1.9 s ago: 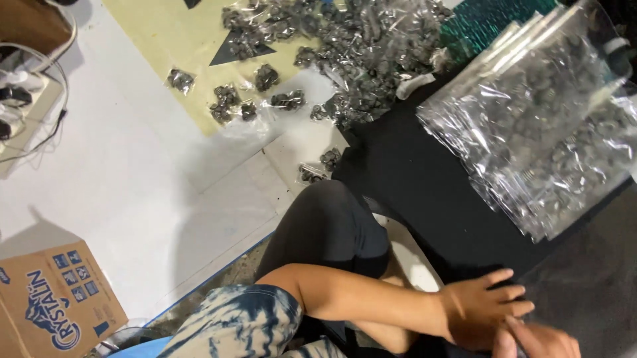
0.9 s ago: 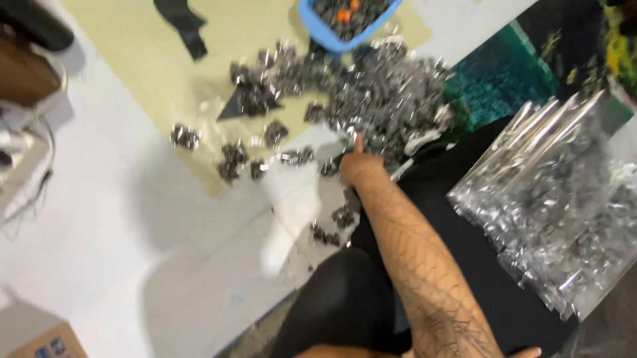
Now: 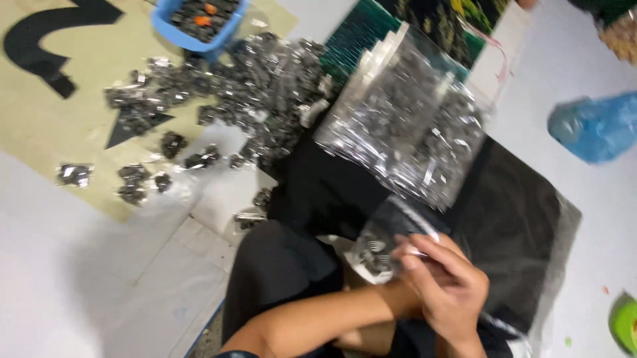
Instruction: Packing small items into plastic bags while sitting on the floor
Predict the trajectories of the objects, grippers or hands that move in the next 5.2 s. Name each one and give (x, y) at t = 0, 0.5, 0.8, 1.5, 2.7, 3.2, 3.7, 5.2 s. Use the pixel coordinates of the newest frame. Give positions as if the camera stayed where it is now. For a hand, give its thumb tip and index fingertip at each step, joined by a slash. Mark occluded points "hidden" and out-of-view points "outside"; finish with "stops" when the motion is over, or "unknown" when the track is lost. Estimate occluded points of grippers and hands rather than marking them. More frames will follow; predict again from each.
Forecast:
small packet of dark striped snacks: (380, 251) (428, 268) (407, 272) (409, 272) (451, 296) (476, 314) (471, 304) (529, 232)
large clear plastic bag: (508, 239) (515, 212) (518, 217) (506, 215) (509, 220) (521, 219) (514, 219) (530, 271)
left hand: (439, 268)/(436, 250) (443, 270)/(460, 251) (446, 283)/(459, 258) (445, 282)/(447, 255) (443, 286)/(459, 261) (460, 268)/(471, 262) (446, 273)/(475, 258) outside
right hand: (405, 262)/(408, 241) (431, 289)/(441, 278) (404, 297)/(433, 271) (405, 297)/(405, 293) (446, 296)/(452, 285) (498, 325)/(494, 314) (490, 328)/(483, 302) (523, 252)/(538, 237)

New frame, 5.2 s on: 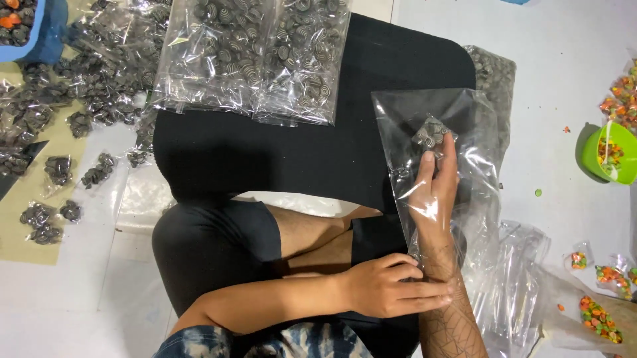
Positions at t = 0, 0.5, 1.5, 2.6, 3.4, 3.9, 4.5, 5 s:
small packet of dark striped snacks: (432, 134) (416, 201) (362, 213) (362, 181) (352, 93) (349, 94) (341, 86) (341, 86)
large clear plastic bag: (438, 174) (417, 212) (399, 206) (413, 226) (396, 161) (400, 173) (394, 157) (388, 155)
left hand: (426, 297)/(450, 296) (358, 237)/(326, 155) (341, 184)/(366, 162) (368, 197)/(374, 180) (360, 109)/(346, 86) (377, 134)/(372, 98) (396, 196)/(405, 151) (382, 228)/(390, 219)
right hand: (429, 156)/(446, 136) (396, 236)/(435, 207) (364, 233)/(386, 204) (377, 194)/(385, 192) (366, 208)/(371, 181) (355, 212)/(363, 180) (367, 210)/(393, 162) (371, 190)/(386, 151)

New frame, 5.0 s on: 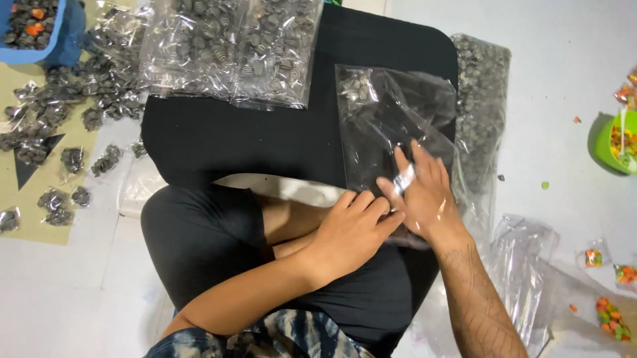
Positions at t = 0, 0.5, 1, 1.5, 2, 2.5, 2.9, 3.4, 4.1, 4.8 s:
small packet of dark striped snacks: (355, 87) (355, 87) (355, 87) (339, 91) (342, 69) stops
large clear plastic bag: (398, 149) (393, 144) (388, 144) (391, 143) (396, 148) (391, 146) (390, 149) (385, 123) (395, 134) (442, 120)
left hand: (392, 220)/(400, 212) (405, 213)/(403, 222) (402, 220)/(408, 222) (386, 228)/(402, 226) (372, 132)/(366, 100) (368, 131)/(346, 103) (363, 130)/(356, 94) (368, 200)/(389, 173) (295, 224)/(289, 219) (158, 138)/(142, 128)
right hand: (384, 186)/(398, 147) (395, 131)/(409, 114) (371, 130)/(364, 109) (369, 131)/(356, 107) (369, 136)/(364, 107) (377, 169)/(378, 142) (375, 217)/(382, 187) (370, 184)/(386, 134) (366, 226)/(364, 213) (412, 213)/(414, 195)

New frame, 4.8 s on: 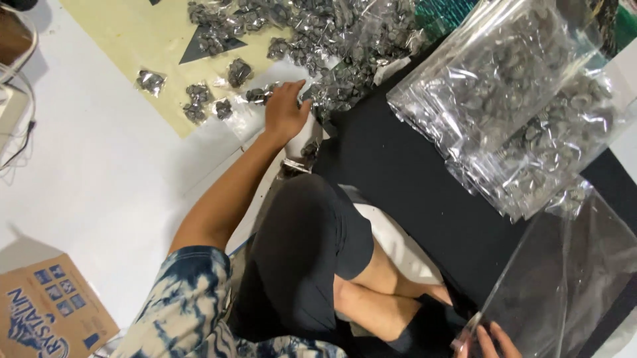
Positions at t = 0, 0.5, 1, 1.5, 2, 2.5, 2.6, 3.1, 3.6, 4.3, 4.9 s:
large clear plastic bag: (562, 283) (568, 293) (561, 280) (573, 261) (556, 283) (529, 305) (529, 305) (529, 305) (529, 305) (529, 305) (525, 294)
small packet of dark striped snacks: hidden (332, 101) (402, 175) (495, 354) (504, 345) (529, 325) (533, 317) (512, 301) (531, 310) (533, 307) outside
left hand: (308, 101)/(303, 82) (335, 99)/(334, 98) (413, 143)/(409, 129) (499, 343)/(516, 352) (511, 327)/(528, 336) (565, 323)/(574, 320) (595, 328)/(615, 332) (558, 307)/(561, 296) (544, 282)/(543, 289) (528, 325)/(583, 303) (463, 350)/(479, 347)
right hand: (468, 338)/(484, 326) (485, 346)/(489, 343) outside (528, 325)/(538, 311) (491, 282)/(518, 252) (551, 352)/(547, 297) (502, 318)/(522, 295) (525, 302)/(530, 292) (554, 323)/(544, 316) (551, 329)/(564, 319) outside

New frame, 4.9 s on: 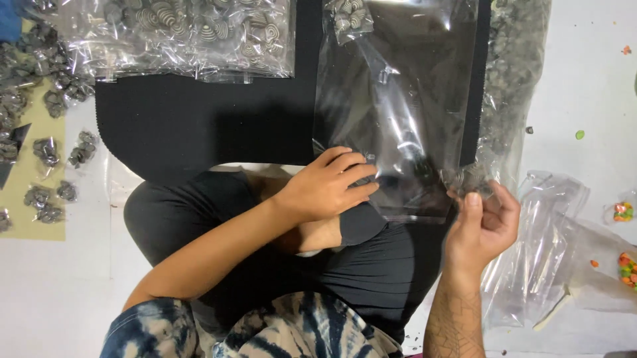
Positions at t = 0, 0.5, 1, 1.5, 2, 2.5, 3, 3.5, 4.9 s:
large clear plastic bag: (393, 104) (397, 106) (409, 110) (409, 97) (405, 101) (417, 108) (427, 125) (428, 126) (418, 138)
small packet of dark striped snacks: (474, 184) (391, 219) (395, 226) (397, 195) (397, 136) (408, 98) (412, 48) (395, 47) (370, 11)
left hand: (364, 196)/(373, 183) (356, 183)/(379, 174) (381, 182)/(372, 190) (370, 182)/(407, 166) (400, 207)/(433, 189) (415, 232)/(447, 215) (432, 251)/(465, 237) (434, 253)/(469, 242) (372, 144)/(352, 101)
right hand: (474, 196)/(493, 183) (387, 221)/(400, 217) (390, 226)/(405, 220) (394, 205)/(400, 195) (397, 150)/(408, 156) (416, 117)/(419, 119) (407, 78)/(416, 69) (395, 86)/(388, 66) (386, 128)/(402, 87)

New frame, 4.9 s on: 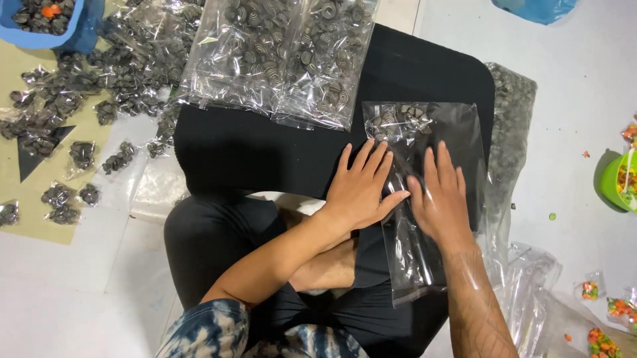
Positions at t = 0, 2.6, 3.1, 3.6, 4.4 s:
large clear plastic bag: (430, 194) hidden hidden (454, 144) (464, 136)
small packet of dark striped snacks: hidden (186, 85) (180, 88) (159, 94) (423, 187)
left hand: (407, 193)/(390, 155) (177, 82)/(177, 84) (172, 86)/(172, 87) (138, 89)/(130, 82) (412, 182)/(428, 172)

